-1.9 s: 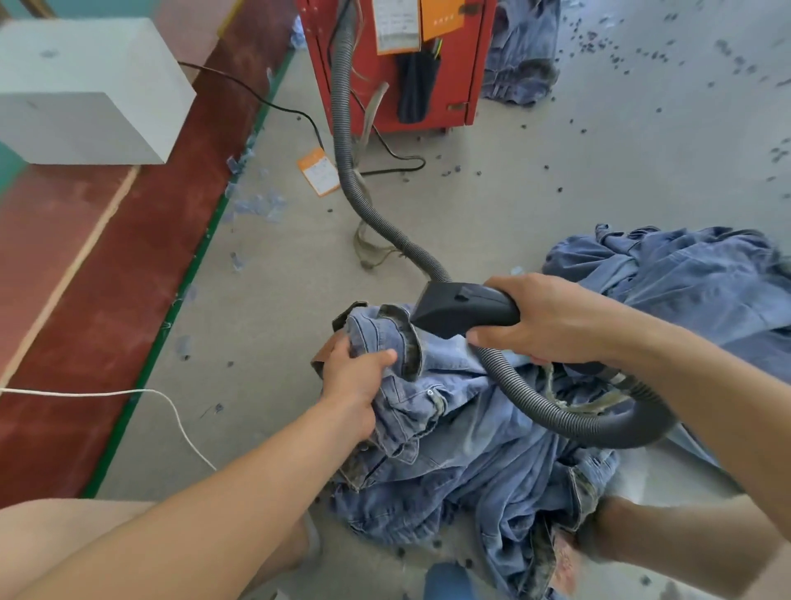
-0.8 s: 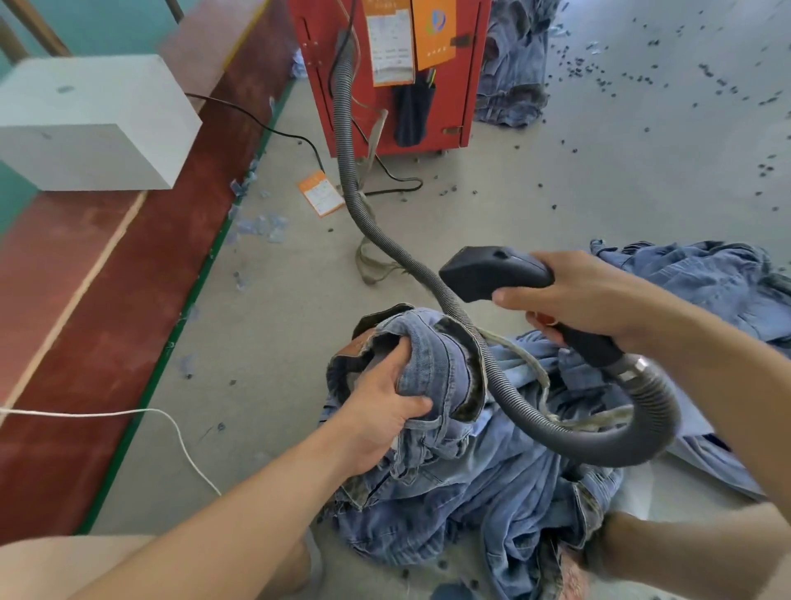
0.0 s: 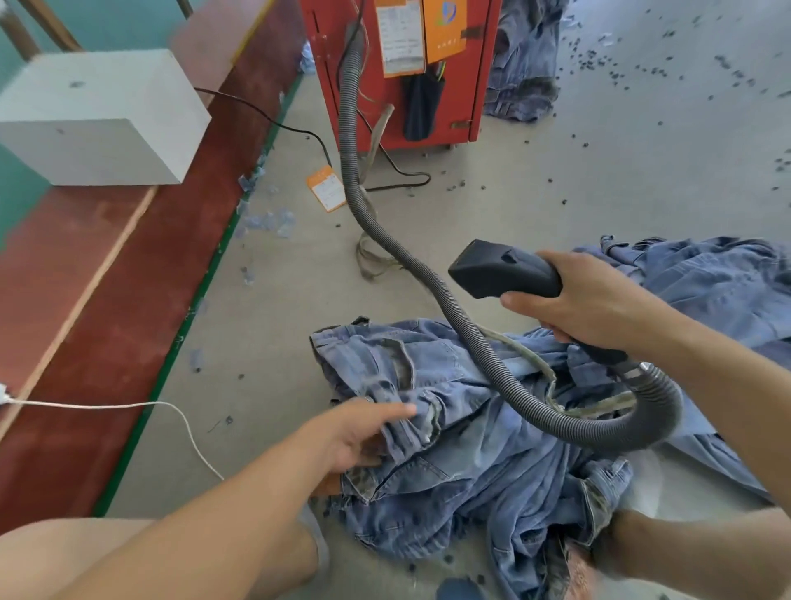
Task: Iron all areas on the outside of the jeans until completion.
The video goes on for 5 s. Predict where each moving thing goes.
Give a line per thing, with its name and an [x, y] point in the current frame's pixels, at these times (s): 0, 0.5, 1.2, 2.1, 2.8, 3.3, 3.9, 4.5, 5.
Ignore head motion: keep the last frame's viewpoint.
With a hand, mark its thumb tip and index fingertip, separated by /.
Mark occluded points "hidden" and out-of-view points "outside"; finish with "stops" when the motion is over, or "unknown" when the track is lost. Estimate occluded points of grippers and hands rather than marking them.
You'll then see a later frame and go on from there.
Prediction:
black handheld garment tool with grey ribbed hose: [513, 272] [532, 284] [526, 319] [559, 271] [519, 272] [489, 142] [521, 310] [523, 274] [530, 263]
blue jeans with brown patch and camouflage trim: [426, 369] [447, 357] [446, 347] [476, 329] [448, 332] [460, 329] [451, 326] [470, 323] [482, 319]
left hand: [426, 407]/[411, 409] [403, 327]/[404, 345] [438, 315]/[456, 282] [446, 285]/[447, 266] [401, 284]/[405, 279] [410, 314]/[416, 314] [424, 324]/[420, 321] [437, 294]/[443, 302] [447, 309]/[457, 304]
right hand: [503, 296]/[521, 291] [521, 312]/[530, 289] [530, 342]/[526, 319] [552, 301]/[558, 286] [509, 300]/[534, 289] [506, 201]/[508, 136] [536, 311]/[511, 293] [536, 291]/[512, 264] [536, 279]/[526, 259]

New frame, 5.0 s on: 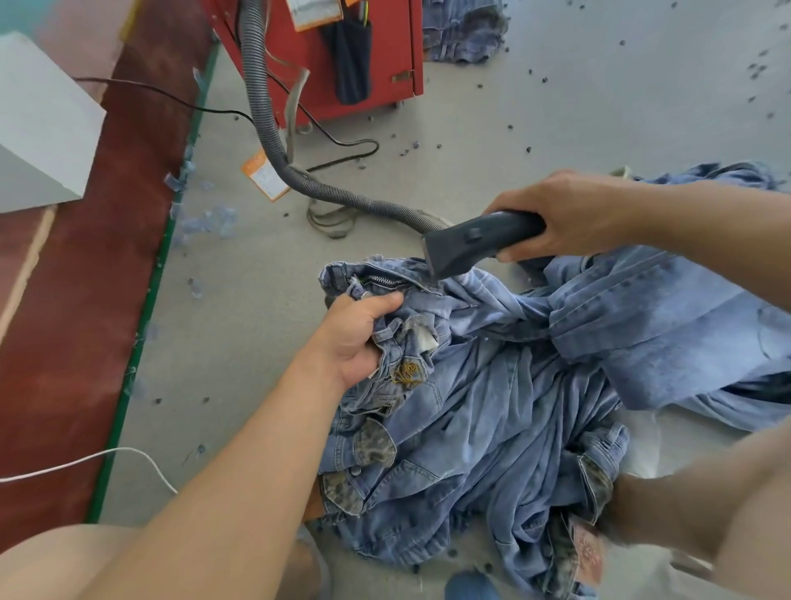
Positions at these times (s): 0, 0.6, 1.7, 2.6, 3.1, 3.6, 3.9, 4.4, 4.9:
black handheld garment tool with grey ribbed hose: [488, 238] [467, 270] [444, 277] [436, 262] [411, 344] [410, 333] [421, 283] [445, 249] [505, 282]
blue jeans with brown patch and camouflage trim: [445, 309] [439, 321] [402, 338] [393, 348] [393, 383] [401, 379] [406, 353] [413, 347] [416, 356]
left hand: [403, 303]/[414, 296] [379, 275]/[408, 283] [352, 356]/[373, 322] [327, 336]/[366, 323] [289, 299]/[378, 309] [300, 302]/[389, 306] [303, 303]/[388, 295] [395, 340]/[397, 314] [430, 305]/[416, 283]
right hand: [497, 256]/[483, 233] [483, 282]/[457, 259] [457, 300]/[437, 271] [445, 297]/[440, 264] [425, 373]/[405, 338] [424, 354]/[419, 324] [435, 316]/[441, 294] [434, 288]/[461, 291] [496, 325]/[537, 344]

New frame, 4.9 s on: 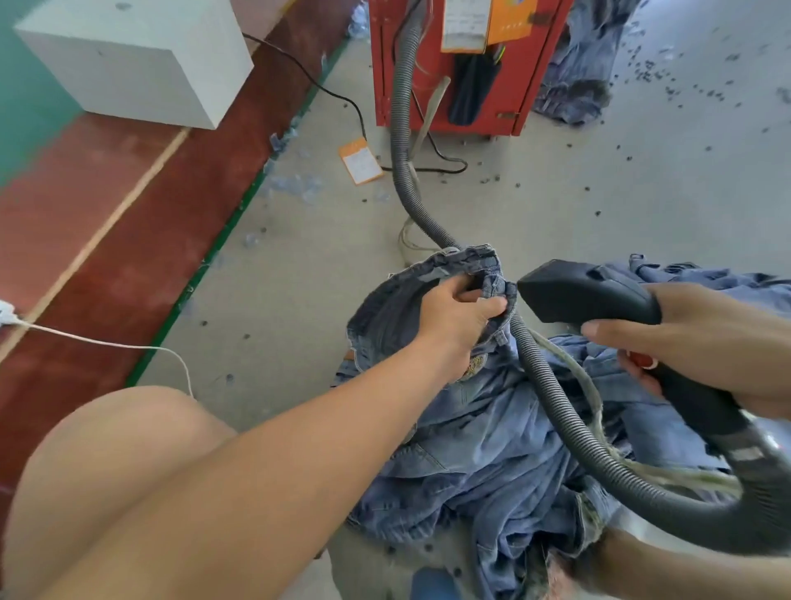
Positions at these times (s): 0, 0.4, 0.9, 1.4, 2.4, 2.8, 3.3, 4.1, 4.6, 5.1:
black handheld garment tool with grey ribbed hose: [599, 296] [585, 286] [555, 284] [557, 275] [577, 287] [577, 304] [613, 277] [585, 260] [524, 332] [526, 311]
blue jeans with brown patch and camouflage trim: [476, 346] [479, 345] [484, 365] [485, 367] [483, 356] [472, 341] [492, 328] [478, 342] [450, 349] [453, 345]
left hand: [503, 307]/[495, 285] [499, 304]/[494, 284] [520, 319]/[521, 292] [519, 324]/[521, 292] [514, 333]/[506, 291] [490, 304]/[475, 290] [495, 326]/[510, 287] [469, 308]/[500, 293] [430, 263]/[446, 287] [414, 250]/[454, 289]
right hand: [579, 328]/[611, 353] [562, 314]/[592, 337] [541, 312]/[566, 330] [539, 298]/[560, 316] [562, 299]/[574, 307] [567, 320]/[588, 326] [598, 306]/[621, 289] [580, 278]/[598, 282] [526, 353]/[547, 332] [529, 333]/[541, 316]

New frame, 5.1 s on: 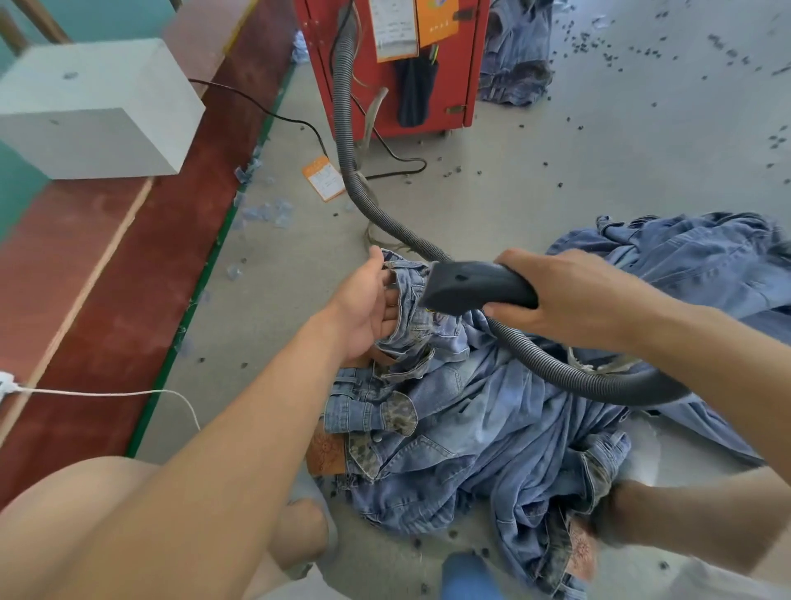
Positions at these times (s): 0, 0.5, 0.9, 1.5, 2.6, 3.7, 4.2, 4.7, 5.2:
black handheld garment tool with grey ribbed hose: [482, 286] [517, 260] [472, 316] [455, 297] [457, 273] [481, 256] [478, 263] [521, 236] [530, 219]
blue jeans with brown patch and camouflage trim: [430, 332] [431, 320] [413, 312] [425, 327] [436, 324] [422, 334] [425, 299] [455, 271] [457, 281]
left hand: [377, 250]/[421, 280] [389, 275]/[388, 276] [389, 270]/[401, 288] [382, 270]/[406, 275] [375, 246]/[418, 266] [338, 361]/[358, 395] [398, 306]/[386, 301] [436, 247]/[409, 227] [434, 268]/[413, 232]
right hand: [487, 305]/[498, 288] [521, 284]/[535, 264] [483, 331]/[479, 308] [464, 317]/[463, 290] [463, 296]/[464, 267] [478, 284]/[499, 275] [479, 293]/[499, 276] [523, 269]/[539, 253] [528, 242]/[552, 259]

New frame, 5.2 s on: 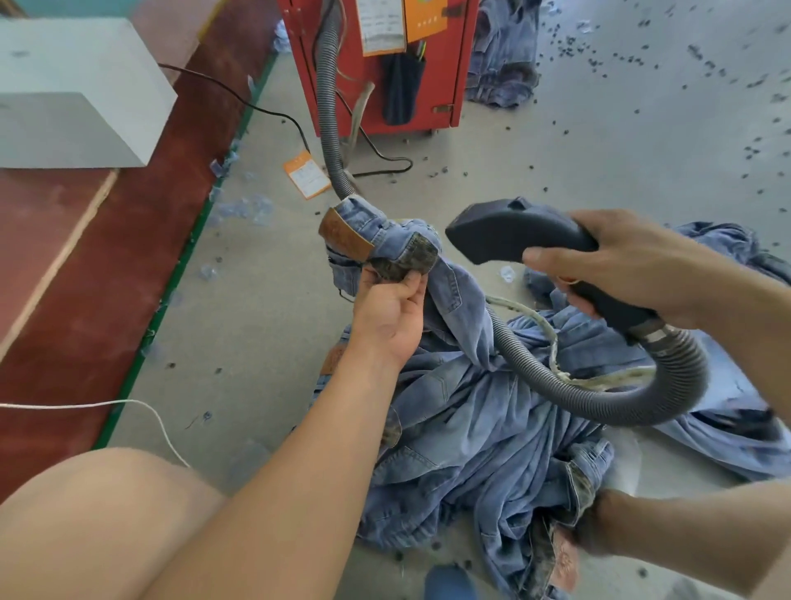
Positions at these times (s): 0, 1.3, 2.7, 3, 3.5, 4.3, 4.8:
black handheld garment tool with grey ribbed hose: [525, 230] [529, 203] [508, 295] [467, 303] [455, 311] [503, 241] [482, 272]
blue jeans with brown patch and camouflage trim: [445, 291] [441, 319] [422, 332] [419, 338] [415, 346] [430, 328] [440, 316]
left hand: [422, 276]/[400, 238] [374, 244]/[402, 253] [379, 258]/[398, 248] [374, 249]/[393, 249] [362, 201]/[406, 223] [389, 330]/[349, 325] [439, 333]/[383, 316]
right hand: [523, 254]/[547, 273] [509, 241]/[522, 231] [528, 321]/[503, 286] [494, 330]/[462, 287] [480, 333]/[450, 292] [519, 271]/[512, 235] [503, 290]/[491, 263]

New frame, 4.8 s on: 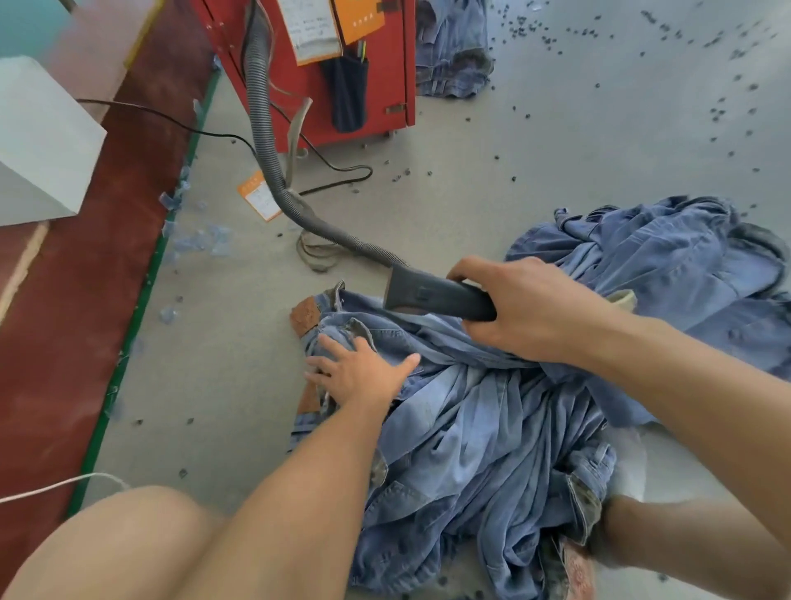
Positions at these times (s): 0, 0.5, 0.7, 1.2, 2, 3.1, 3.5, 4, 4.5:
black handheld garment tool with grey ribbed hose: [442, 296] [427, 302] [408, 336] [416, 329] [400, 287] [413, 344] [442, 319] [453, 298] [441, 316]
blue jeans with brown patch and camouflage trim: [414, 336] [392, 353] [379, 374] [374, 371] [375, 361] [392, 399] [395, 383] [406, 368] [401, 378]
left hand: [415, 355]/[355, 343] [338, 371]/[323, 370] [339, 384]/[324, 382] [331, 389]/[336, 378] [316, 367]/[328, 352] [295, 307]/[358, 310] [288, 299]/[343, 305] [291, 305]/[351, 304] [304, 301]/[363, 305]
right hand: [468, 314]/[452, 284] [447, 314]/[435, 295] [430, 344]/[411, 331] [425, 346]/[437, 340] [412, 313]/[422, 303] [438, 371]/[407, 345] [470, 349]/[432, 322] [481, 326]/[447, 296] [472, 333]/[430, 313]

